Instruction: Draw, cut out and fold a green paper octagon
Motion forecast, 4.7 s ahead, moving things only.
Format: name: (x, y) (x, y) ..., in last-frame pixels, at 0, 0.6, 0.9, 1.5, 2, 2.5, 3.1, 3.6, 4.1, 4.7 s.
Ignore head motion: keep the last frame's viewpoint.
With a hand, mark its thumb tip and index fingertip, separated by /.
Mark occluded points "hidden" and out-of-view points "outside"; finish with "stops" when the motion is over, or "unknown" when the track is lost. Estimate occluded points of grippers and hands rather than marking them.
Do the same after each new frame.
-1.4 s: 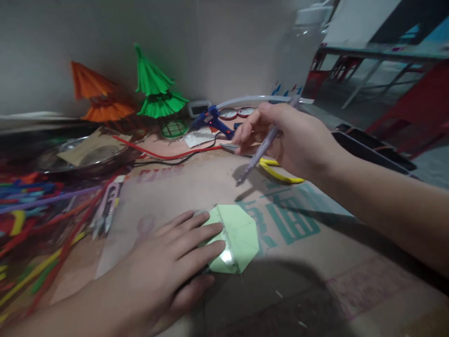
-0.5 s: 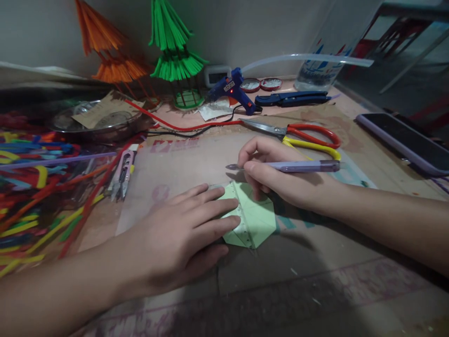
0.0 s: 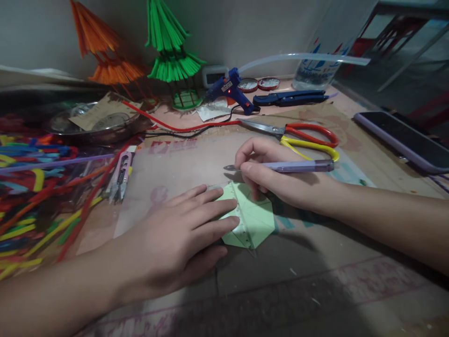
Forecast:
purple pen: (281, 167) (291, 168) (291, 164) (289, 165) (289, 164) (287, 164) (287, 163) (287, 162) (347, 42) (343, 76)
right hand: (237, 167)/(238, 168) (237, 171)/(247, 171) (240, 172)/(256, 174) (239, 174)/(256, 175) (238, 174)/(255, 175) (238, 174)/(255, 175) (239, 173)/(254, 175) (238, 171)/(254, 173) (339, 20)/(315, 34) (360, 1)/(365, 69)

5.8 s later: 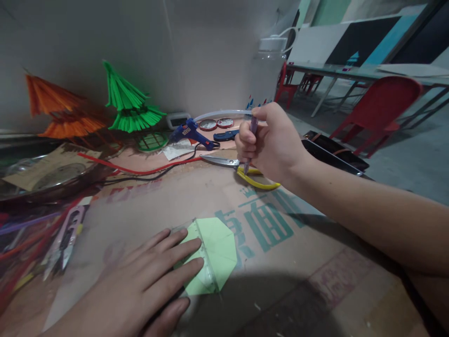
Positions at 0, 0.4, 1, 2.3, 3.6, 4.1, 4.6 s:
green paper octagon: (206, 255) (206, 255) (206, 255) (201, 260) (202, 248) (200, 237) (196, 240)
clear triangle ruler: (200, 262) (200, 262) (200, 262) (168, 280) (161, 255) (160, 248) (155, 260)
purple pen: (250, 141) (251, 141) (219, 194) (204, 203) (210, 175) (215, 170) (213, 171)
left hand: (178, 293)/(207, 267) (180, 292)/(207, 265) (181, 294)/(205, 264) (186, 302)/(181, 277) (157, 288)/(164, 241) (147, 262)/(159, 242) (133, 272)/(163, 248)
right hand: (243, 102)/(258, 139) (253, 84)/(255, 138) (198, 191)/(192, 207) (200, 276)/(199, 234) (211, 211)/(205, 203) (212, 204)/(206, 195) (210, 206)/(205, 196)

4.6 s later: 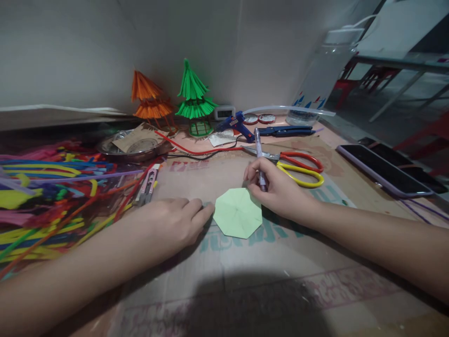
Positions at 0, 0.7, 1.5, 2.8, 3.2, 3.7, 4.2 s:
green paper octagon: (238, 213) (247, 217) (247, 221) (259, 214) (258, 217) (263, 217) (263, 217)
clear triangle ruler: (207, 217) (202, 196) (197, 204) (210, 205) (210, 205) (210, 205) hidden
purple pen: (260, 159) (255, 166) (258, 181) (259, 186) (255, 188) (256, 186) hidden
pen refill packet: hidden hidden hidden (151, 176) (140, 182) (130, 186) (130, 186)
left hand: (191, 222)/(209, 212) (171, 200)/(190, 190) (188, 220)/(194, 191) (150, 179)/(148, 170) (137, 168)/(134, 161) (105, 170)/(116, 166) (54, 190)/(85, 188)
right hand: (251, 189)/(249, 179) (248, 198)/(245, 187) (245, 187)/(240, 185) (242, 187)/(242, 191) (240, 190)/(239, 195) (245, 198)/(238, 193) (192, 186)/(183, 192)

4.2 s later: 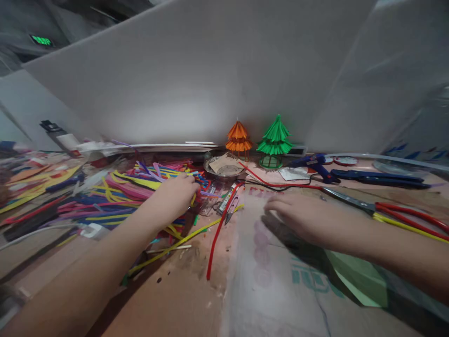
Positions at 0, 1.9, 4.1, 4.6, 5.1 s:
left hand: (187, 192)/(196, 195) (333, 276)/(336, 269) (347, 318)/(353, 311) unknown
right hand: (279, 215)/(267, 218) outside/(349, 114) (397, 268)/(395, 283) (400, 246)/(367, 249) (363, 256)/(388, 270)

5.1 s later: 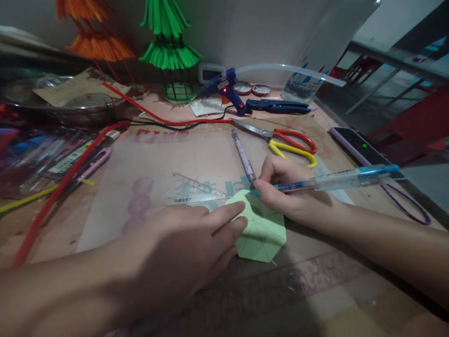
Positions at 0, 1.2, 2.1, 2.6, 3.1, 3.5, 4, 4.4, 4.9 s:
green paper octagon: (255, 225) (255, 225) (255, 225) (255, 225) (255, 225) (252, 215) stops
purple pen: (243, 157) (243, 157) (243, 157) (243, 157) (243, 157) (243, 157) (258, 154) (279, 161) (275, 166)
blue pen: (326, 181) (322, 182) (312, 189) (295, 168) (284, 156) (285, 152) stops
right hand: (251, 185)/(267, 192) (247, 186)/(265, 192) (266, 169)/(250, 170) (270, 153)/(256, 156) (267, 154)/(257, 155) (259, 163)/(242, 155) (260, 168)/(255, 172) (260, 180)/(257, 180) (258, 173)/(254, 177)

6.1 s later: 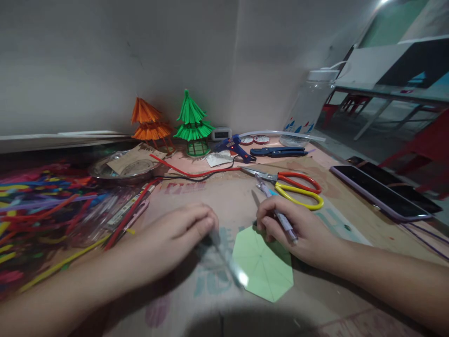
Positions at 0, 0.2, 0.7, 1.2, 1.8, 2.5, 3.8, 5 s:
green paper octagon: (262, 262) (262, 262) (262, 254) (260, 257) (254, 263) (249, 261) stops
clear triangle ruler: (219, 255) (216, 286) (206, 310) (206, 310) (234, 266) (242, 272) (240, 272) (242, 269)
purple pen: (278, 212) (278, 209) (281, 202) (280, 209) (275, 227) (274, 230) (271, 228) (269, 228)
left hand: (214, 217)/(211, 234) (232, 259)/(242, 266) (228, 271)/(247, 264) (228, 258)/(241, 255) (224, 237)/(235, 230) (238, 280)/(239, 252) (231, 275)/(236, 263) (233, 272)/(235, 262)
right hand: (263, 219)/(261, 222) (263, 219)/(261, 221) (270, 227)/(269, 219) (263, 227)/(268, 226) (264, 246)/(262, 250) (265, 253)/(259, 255) (267, 253)/(258, 255) (268, 252)/(259, 254)

